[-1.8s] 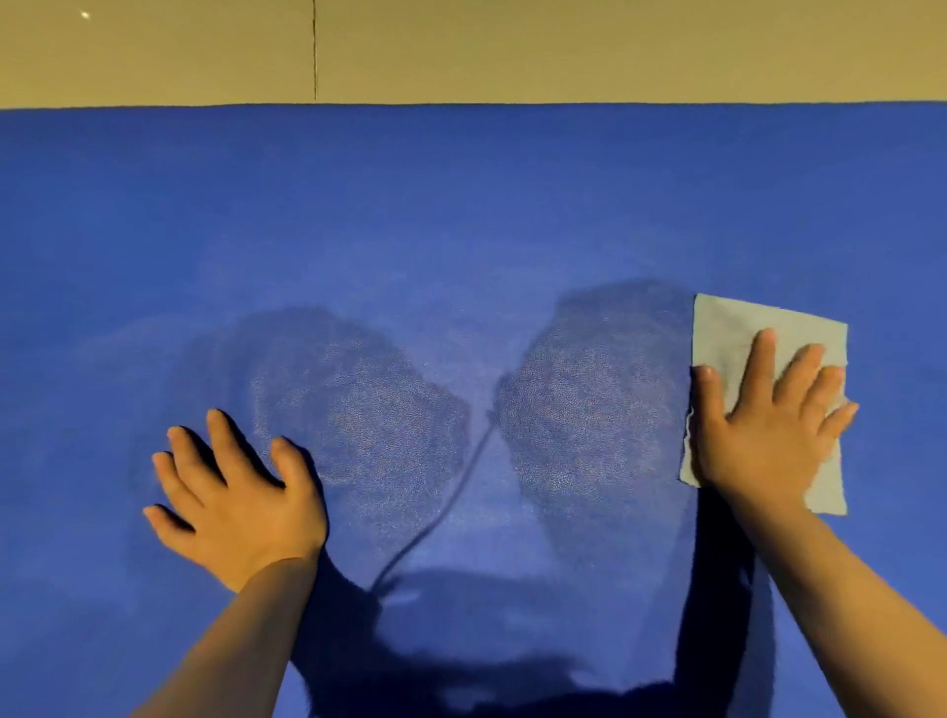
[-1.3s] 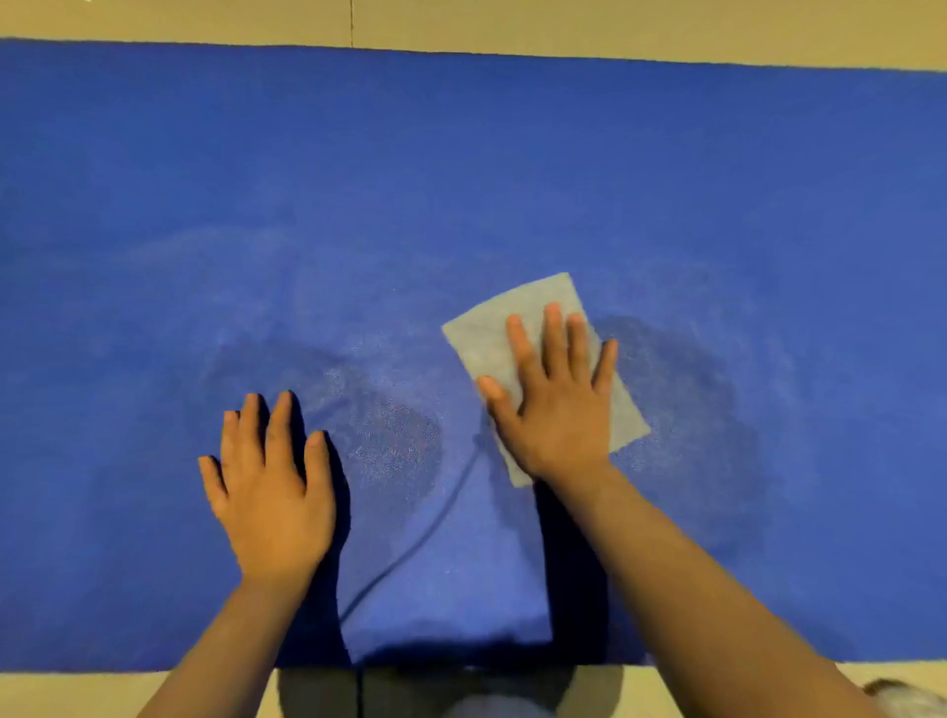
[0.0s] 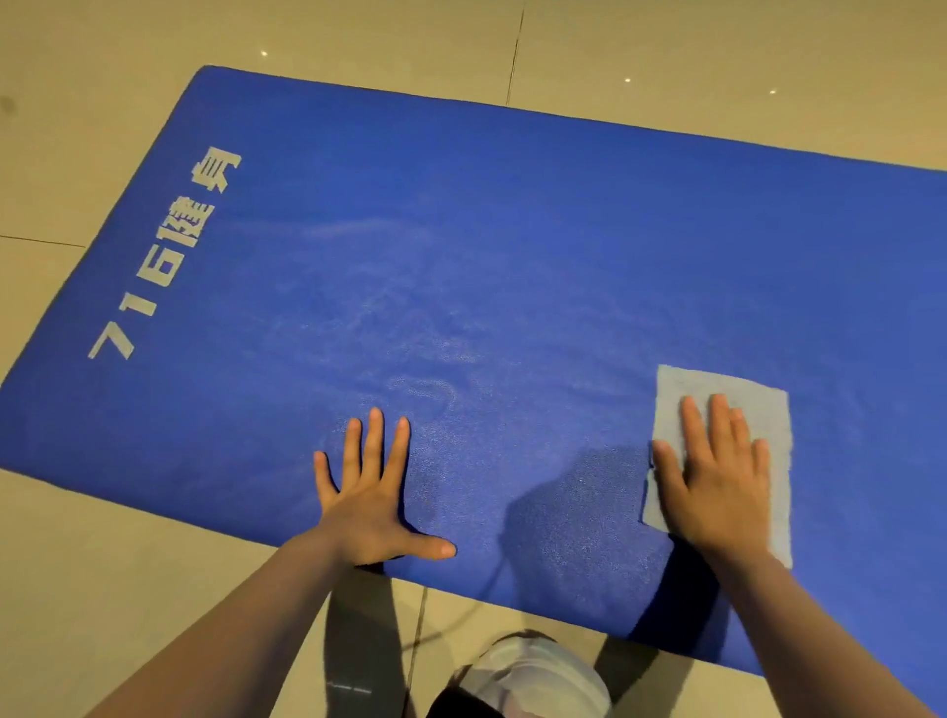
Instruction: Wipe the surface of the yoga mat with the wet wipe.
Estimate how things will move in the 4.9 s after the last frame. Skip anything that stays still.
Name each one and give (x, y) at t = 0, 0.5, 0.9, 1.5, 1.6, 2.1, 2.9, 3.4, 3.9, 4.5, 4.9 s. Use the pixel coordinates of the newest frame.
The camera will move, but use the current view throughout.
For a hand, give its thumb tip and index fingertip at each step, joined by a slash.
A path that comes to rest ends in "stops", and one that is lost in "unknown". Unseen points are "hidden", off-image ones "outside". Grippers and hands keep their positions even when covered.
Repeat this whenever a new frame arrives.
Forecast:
white wet wipe: (721, 462) (531, 481) (766, 576) (834, 591) (812, 601) (706, 472) (831, 509) (528, 501) (494, 394) (556, 517) (386, 488)
left hand: (458, 541)/(400, 413) (463, 559)/(406, 412) (460, 568)/(405, 416) (465, 570)/(407, 417) (466, 570)/(408, 416) (463, 569)/(406, 416) (462, 567)/(404, 415) (488, 500)/(412, 406) (544, 405)/(537, 366) (607, 538)/(604, 481) (446, 472)/(407, 423)
right hand: (662, 445)/(687, 404) (478, 491)/(487, 444) (699, 534)/(741, 529) (776, 566)/(804, 526) (759, 575)/(794, 553) (653, 470)/(671, 425) (771, 479)/(814, 455) (516, 495)/(518, 452) (671, 498)/(687, 463) (694, 493)/(695, 457) (683, 497)/(691, 460)

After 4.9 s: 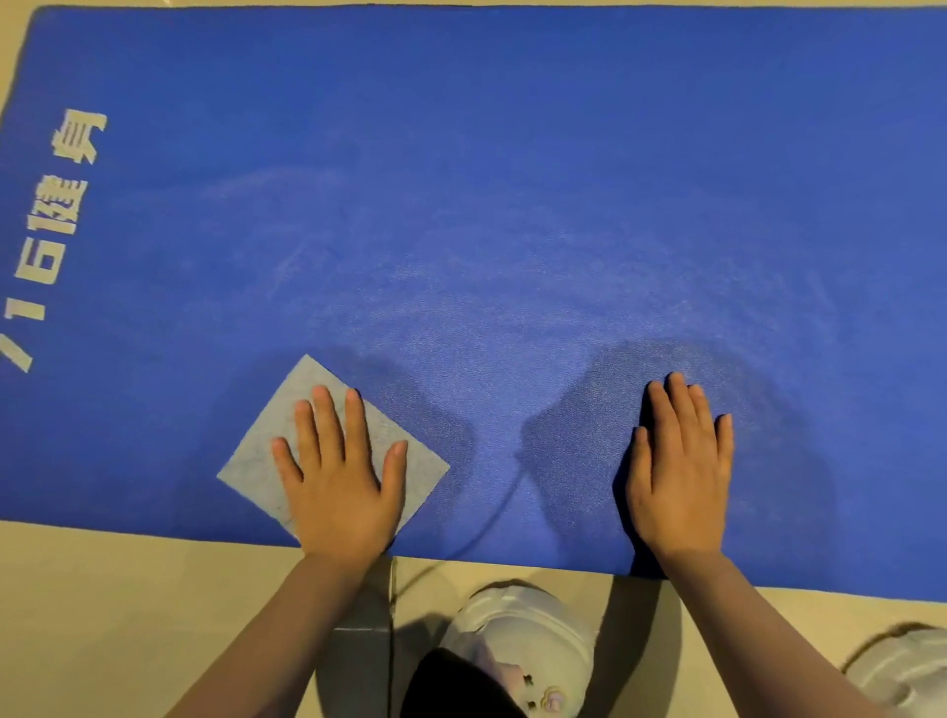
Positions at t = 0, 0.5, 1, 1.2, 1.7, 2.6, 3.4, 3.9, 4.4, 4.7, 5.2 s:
white wet wipe: (334, 466) (543, 452) (827, 386) (839, 452) (720, 460) (665, 469) hidden outside (806, 517) (559, 402) (798, 290)
blue yoga mat: (562, 281) (562, 281) (562, 281) (562, 281) (562, 281) (596, 301) (844, 128) (780, 281) (686, 312) stops
left hand: (395, 439)/(349, 394) (509, 422)/(515, 382) (419, 435)/(395, 391) (417, 435)/(393, 390) (419, 434)/(394, 390) (536, 542)/(535, 505) outside/(698, 528) (705, 621)/(670, 544) (431, 418)/(399, 373) (427, 405)/(396, 373) (429, 401)/(396, 374)
right hand: (648, 425)/(656, 384) (593, 426)/(591, 381) (760, 351)/(800, 317) (784, 396)/(837, 387) (657, 439)/(687, 389) (612, 588)/(615, 471) unknown

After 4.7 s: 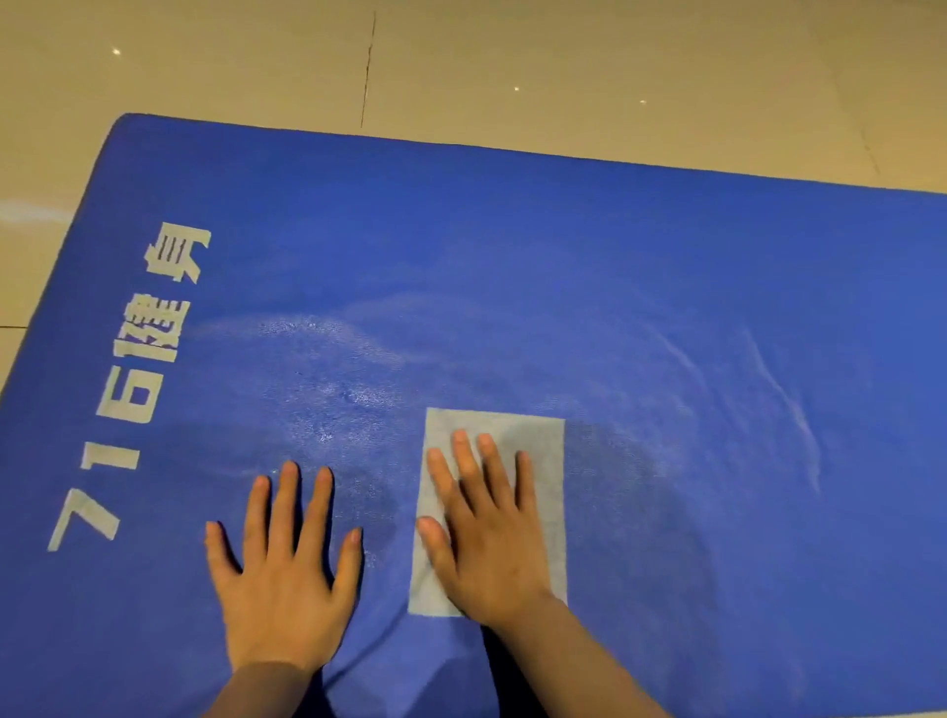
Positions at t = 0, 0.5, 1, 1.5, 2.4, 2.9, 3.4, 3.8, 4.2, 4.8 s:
white wet wipe: (490, 514) (701, 403) (544, 418) (528, 492) (559, 535) (461, 375) (702, 401) (512, 448) (712, 364) (578, 251)
left hand: (351, 519)/(319, 476) (353, 515)/(319, 478) (352, 515)/(320, 478) (342, 524)/(316, 473) (341, 526)/(313, 473) (339, 525)/(312, 472) (340, 525)/(314, 474) (346, 516)/(317, 481) (408, 334)/(370, 298) (407, 333)/(369, 302)
right hand: (429, 505)/(438, 450) (668, 364)/(709, 352) (490, 423)/(499, 375) (479, 466)/(515, 432) (492, 550)/(500, 478) (404, 373)/(426, 330) (652, 373)/(690, 342) (450, 444)/(474, 396) (657, 343)/(693, 308) (528, 257)/(538, 220)

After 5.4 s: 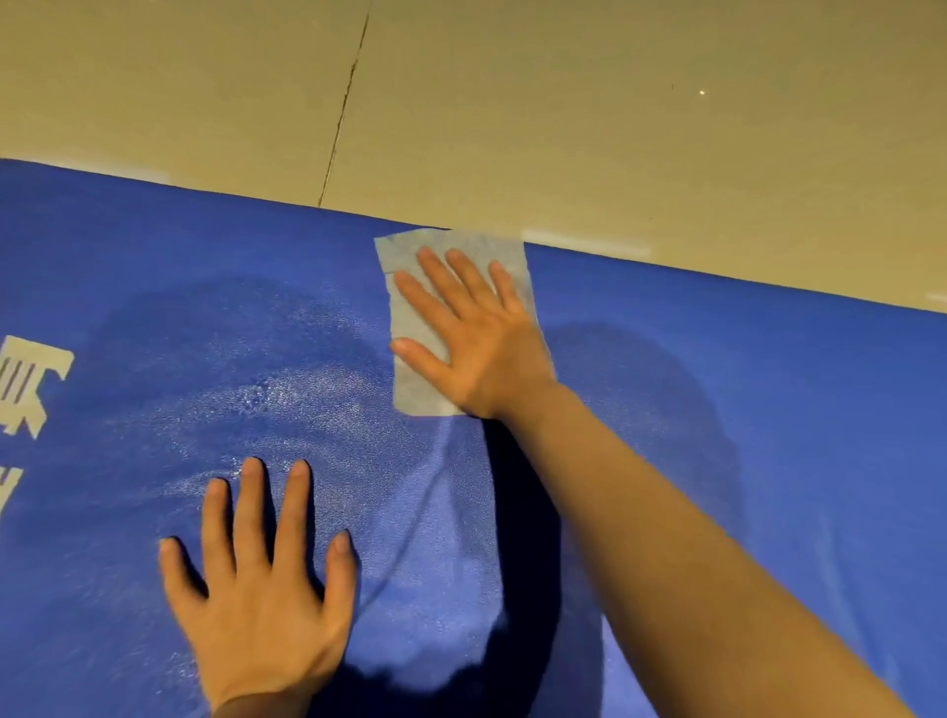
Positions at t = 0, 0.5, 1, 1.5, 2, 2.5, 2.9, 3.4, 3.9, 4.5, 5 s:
white wet wipe: (462, 321) (642, 350) (802, 351) (442, 388) (665, 528) outside outside outside (802, 682) outside (621, 676)
left hand: (332, 532)/(290, 466) (343, 534)/(292, 467) (344, 535)/(290, 467) (344, 535)/(294, 468) (348, 516)/(302, 448) outside outside outside outside outside outside
right hand: (396, 341)/(407, 280) (579, 313)/(643, 278) (752, 319)/(803, 293) (379, 428)/(379, 352) (609, 492)/(655, 453) outside outside outside (715, 649)/(772, 589) outside/(300, 676) (562, 622)/(629, 583)

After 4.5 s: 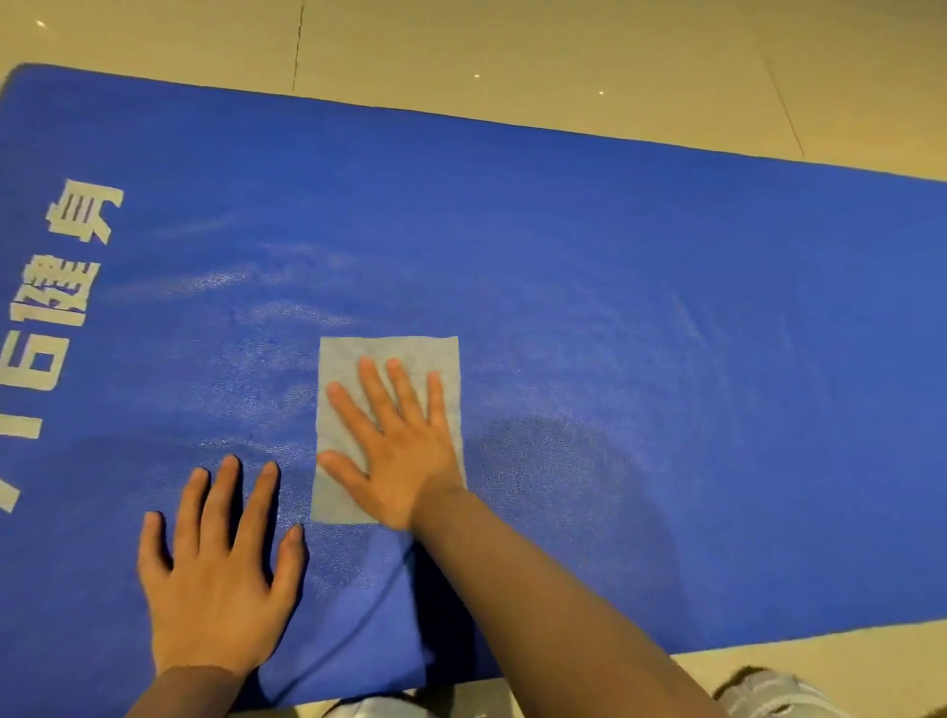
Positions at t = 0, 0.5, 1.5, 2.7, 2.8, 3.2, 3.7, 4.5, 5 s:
white wet wipe: (389, 429) (551, 372) (397, 504) (414, 552) (301, 566) (325, 551) (215, 372) (353, 340) (461, 496)
left hand: (294, 518)/(264, 473) (288, 515)/(265, 478) (285, 525)/(262, 472) (459, 547)/(456, 481) (355, 556)/(346, 486) (382, 534)/(359, 470) (268, 351)/(233, 301) (402, 329)/(372, 281) (390, 434)/(381, 376)
right hand: (329, 450)/(333, 384) (510, 341)/(552, 320) (327, 516)/(349, 453) (588, 527)/(609, 487) (588, 525)/(609, 485) (585, 528)/(610, 487) (585, 527)/(609, 487) (587, 527)/(610, 485) (588, 515)/(609, 478)

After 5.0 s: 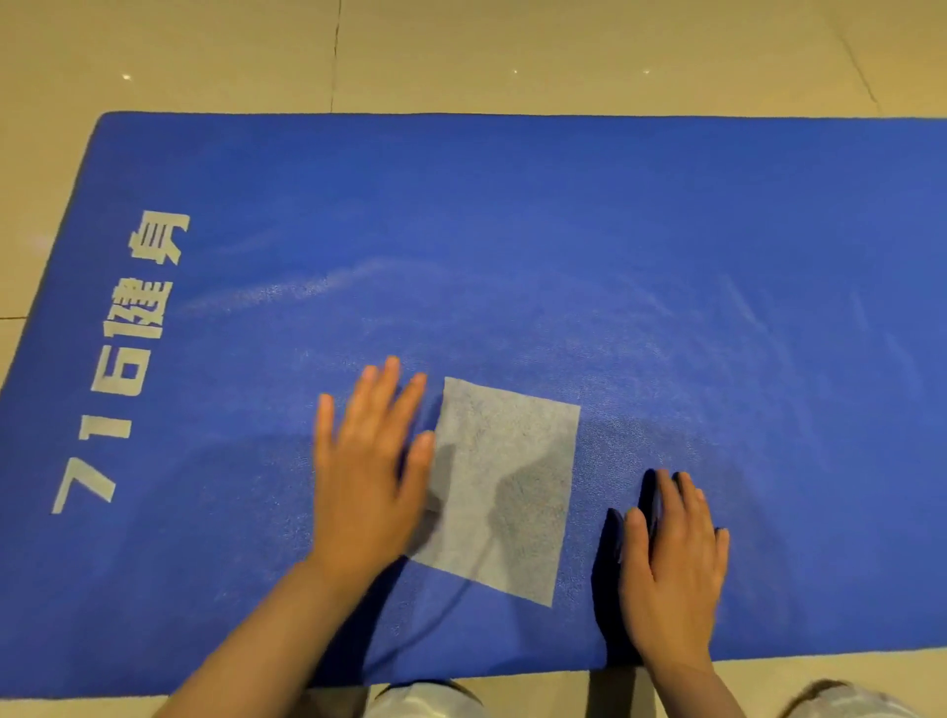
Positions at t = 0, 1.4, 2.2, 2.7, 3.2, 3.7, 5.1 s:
white wet wipe: (496, 489) (393, 191) (381, 270) (515, 350) (724, 515) (556, 327) (682, 516)
left hand: (424, 428)/(414, 372) (293, 373)/(252, 344) (297, 369)/(258, 341) (319, 365)/(276, 330) (375, 588)/(267, 468) stops
right hand: (629, 509)/(653, 471) (340, 193)/(356, 169) (331, 289)/(328, 256) (460, 340)/(487, 305) (663, 461)/(710, 443) (495, 325)/(514, 277) (622, 499)/(655, 448)

